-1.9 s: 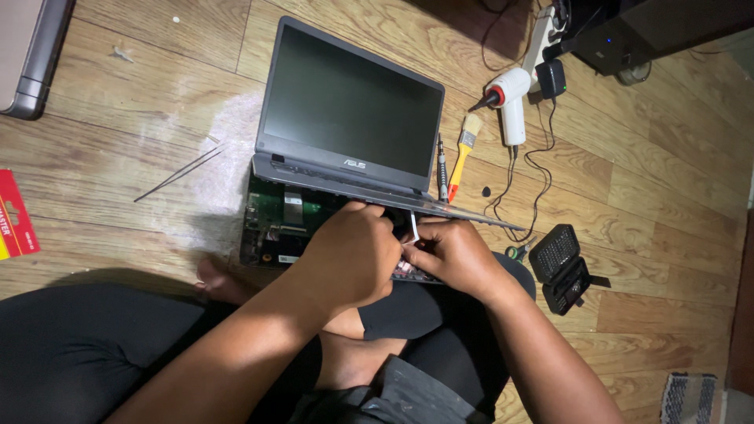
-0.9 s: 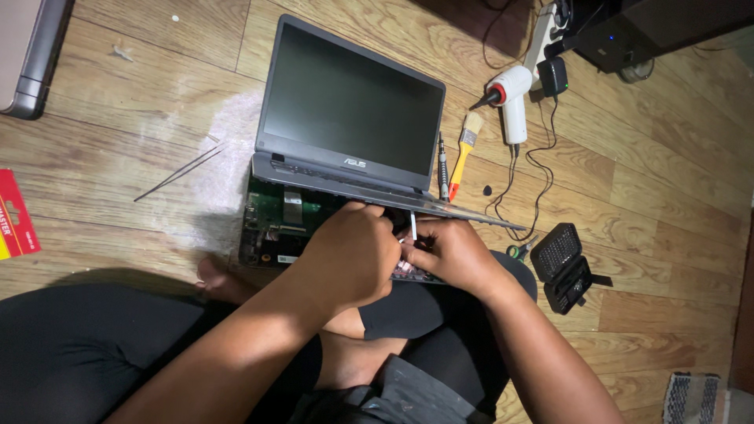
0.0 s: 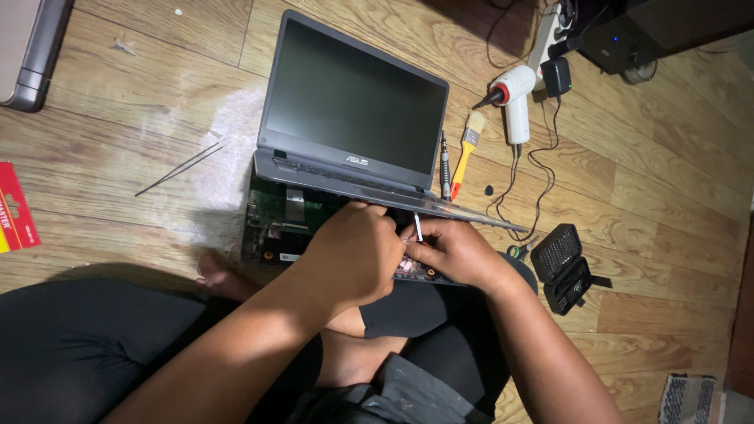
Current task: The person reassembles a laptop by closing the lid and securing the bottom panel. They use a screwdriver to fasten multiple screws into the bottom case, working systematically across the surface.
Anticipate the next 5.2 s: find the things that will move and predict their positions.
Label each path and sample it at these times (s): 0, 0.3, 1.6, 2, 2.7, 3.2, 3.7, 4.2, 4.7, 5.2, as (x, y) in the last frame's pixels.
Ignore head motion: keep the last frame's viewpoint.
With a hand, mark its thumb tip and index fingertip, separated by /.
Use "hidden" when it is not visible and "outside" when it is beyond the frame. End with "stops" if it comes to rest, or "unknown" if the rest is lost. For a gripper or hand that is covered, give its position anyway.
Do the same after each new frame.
dark grey ASUS laptop: (345, 174) (345, 174) (388, 187) (388, 189) (392, 184) (371, 172) (346, 174) (366, 168) (375, 118) (369, 113)
black and silver screwdriver: (445, 168) (445, 168) (445, 168) (445, 168) (445, 168) (438, 145) (463, 183) stops
left hand: (392, 255)/(384, 252) (380, 268)/(377, 261) (261, 176)/(252, 176) (283, 187)/(262, 189) (295, 268)/(278, 212) (271, 275)/(254, 216) (278, 296)/(244, 208) (304, 311)/(272, 226) (286, 244)/(273, 174) (272, 248)/(270, 174)
right hand: (406, 250)/(402, 245) (406, 253)/(404, 246) (463, 300)/(469, 260) (462, 298)/(470, 255) (481, 295)/(480, 250) (433, 160)/(434, 155) (412, 188)/(401, 200) (441, 171)/(414, 181) (437, 147)/(430, 150) (421, 165)/(419, 170)

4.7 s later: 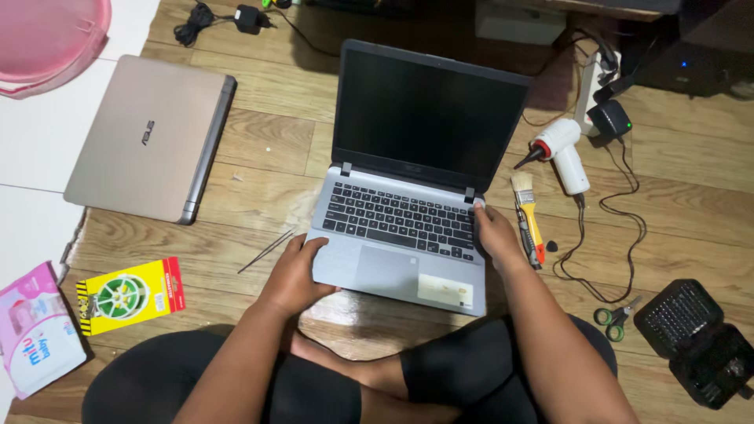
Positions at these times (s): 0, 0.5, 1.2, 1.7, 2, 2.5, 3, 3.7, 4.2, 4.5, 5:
left hand: (336, 291)/(325, 239) (330, 297)/(328, 241) (330, 297)/(323, 238) (344, 261)/(316, 223) (323, 177)/(317, 169) (325, 173)/(319, 167) (323, 170)/(317, 165) (323, 171)/(317, 167) (345, 171)/(319, 168) (355, 174)/(316, 167) (358, 174)/(316, 170)
right hand: (479, 203)/(479, 208) (467, 222)/(471, 228) (459, 231)/(471, 231) (459, 234)/(480, 231) (450, 243)/(471, 238) (450, 238)/(470, 228) (448, 238)/(479, 227) (447, 239)/(478, 226) (438, 187)/(477, 196) (426, 185)/(477, 195) (413, 183)/(468, 196)

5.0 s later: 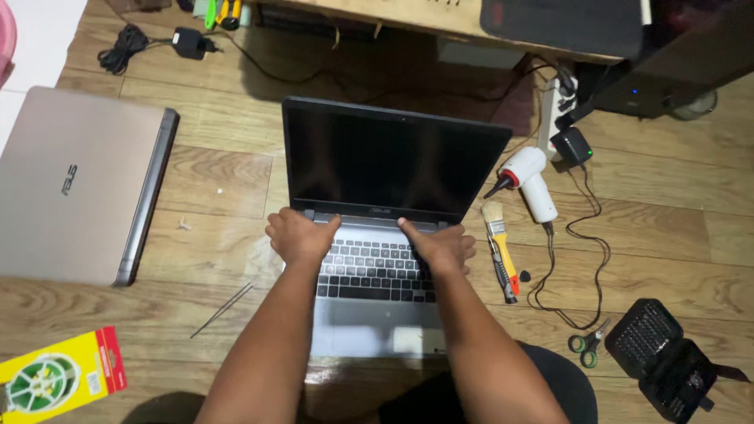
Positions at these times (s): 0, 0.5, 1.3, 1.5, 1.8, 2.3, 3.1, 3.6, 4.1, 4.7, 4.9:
dark grey ASUS laptop: (379, 230) (376, 225) (376, 224) (372, 223) (371, 227) (383, 224) (372, 224) (373, 235) (378, 220) (378, 211) (380, 213)
left hand: (339, 220)/(291, 217) (348, 220)/(290, 216) (341, 222)/(287, 214) (298, 211)/(293, 221) (288, 217)/(286, 219) (303, 219)/(298, 216) (292, 229)/(283, 232) (290, 255)/(278, 257) (293, 268)/(282, 269) (293, 281)/(282, 286) (292, 283)/(281, 291)
right hand: (400, 226)/(457, 234) (395, 221)/(456, 229) (431, 220)/(450, 228) (453, 218)/(452, 230) (445, 220)/(451, 232) (457, 226)/(457, 232) (446, 238)/(456, 250) (453, 262)/(465, 273) (453, 275)/(465, 288) (448, 288)/(458, 303) (450, 295)/(461, 309)

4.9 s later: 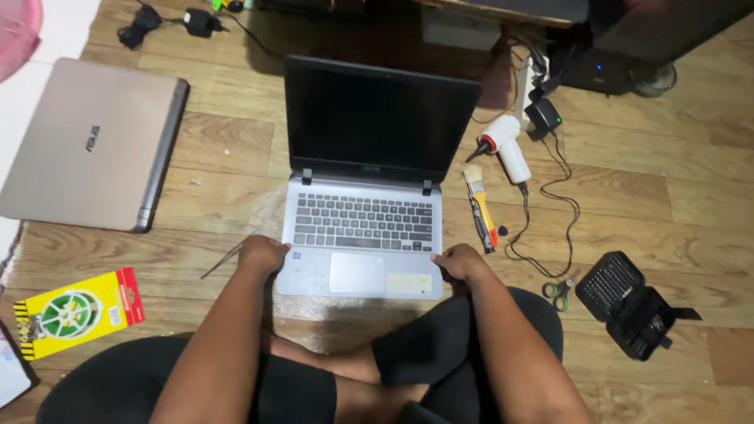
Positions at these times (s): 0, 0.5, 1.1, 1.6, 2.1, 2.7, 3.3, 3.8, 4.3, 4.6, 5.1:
left hand: (290, 247)/(279, 255) (296, 249)/(286, 251) (307, 229)/(314, 250) (317, 249)/(313, 278) (316, 257)/(307, 289) (312, 261)/(313, 291) (341, 262)/(356, 288) (371, 257)/(389, 285) (393, 256)/(407, 283) (424, 253)/(421, 261) (431, 262)/(439, 289)
right hand: (431, 257)/(441, 271) (437, 253)/(444, 268) (466, 235)/(465, 245) (470, 230)/(468, 241) (470, 231)/(470, 238) (467, 230)/(469, 235) (466, 231)/(467, 237) (462, 233)/(463, 236) (461, 233)/(463, 236) (454, 237)/(458, 241) (447, 242)/(449, 251)

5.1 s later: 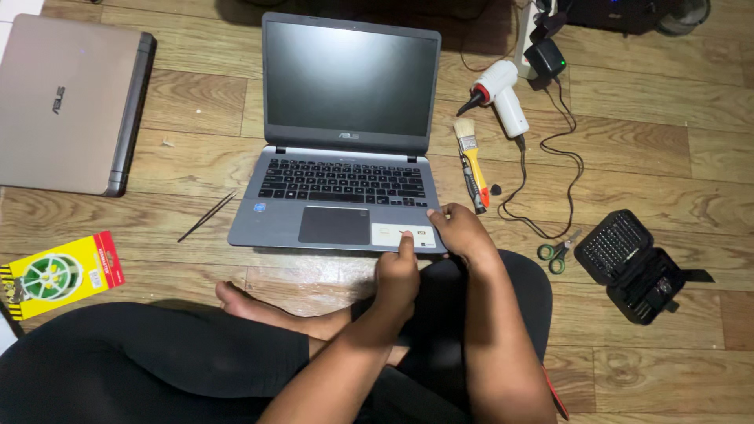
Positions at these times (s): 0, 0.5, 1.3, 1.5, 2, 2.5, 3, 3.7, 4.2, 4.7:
dark grey ASUS laptop: (348, 146) (351, 146) (353, 148) (354, 148) (344, 149) (355, 158) (354, 161) (349, 171) (339, 179) (324, 178)
left hand: (408, 233)/(417, 262) (420, 235)/(431, 240) (378, 236)/(388, 265) (382, 230)/(388, 252) (398, 232)/(403, 256) (399, 243)/(402, 274) (370, 244)/(369, 279) (196, 181)/(212, 194) (213, 202)/(213, 204) (201, 201)/(205, 204)
right hand: (429, 211)/(433, 220) (425, 216)/(431, 227) (428, 215)/(433, 226) (430, 216)/(432, 225) (421, 237)/(421, 265) (441, 227)/(417, 260) (398, 222)/(392, 243) (400, 222)/(383, 224) (424, 93)/(451, 65) (417, 99)/(421, 94)

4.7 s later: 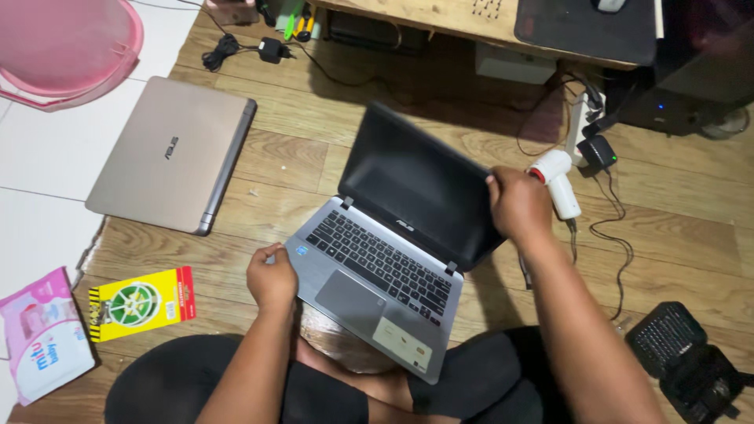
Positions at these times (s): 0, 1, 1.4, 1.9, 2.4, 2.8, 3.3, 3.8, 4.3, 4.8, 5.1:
dark grey ASUS laptop: (397, 238) (377, 273) (370, 229) (321, 284) (329, 287) (313, 298) (327, 296) (333, 285) (422, 235) (454, 243) (416, 243)
left hand: (280, 248)/(280, 250) (244, 236)/(289, 233) (312, 243)/(364, 228) (272, 260)/(321, 236) (274, 255)/(321, 229) (284, 261)/(328, 233) (269, 266)/(312, 235) (285, 264)/(322, 234) (302, 262)/(322, 219) (324, 225)/(348, 215) (331, 205)/(336, 206)
right hand: (491, 180)/(493, 175) (384, 303)/(377, 276) (413, 299)/(426, 272) (270, 416)/(238, 360) (426, 240)/(434, 233) (469, 263)/(491, 247) (260, 375)/(236, 327) (391, 333)/(384, 297) (442, 347)/(455, 323) (655, 336)/(568, 255) (510, 243)/(524, 232)

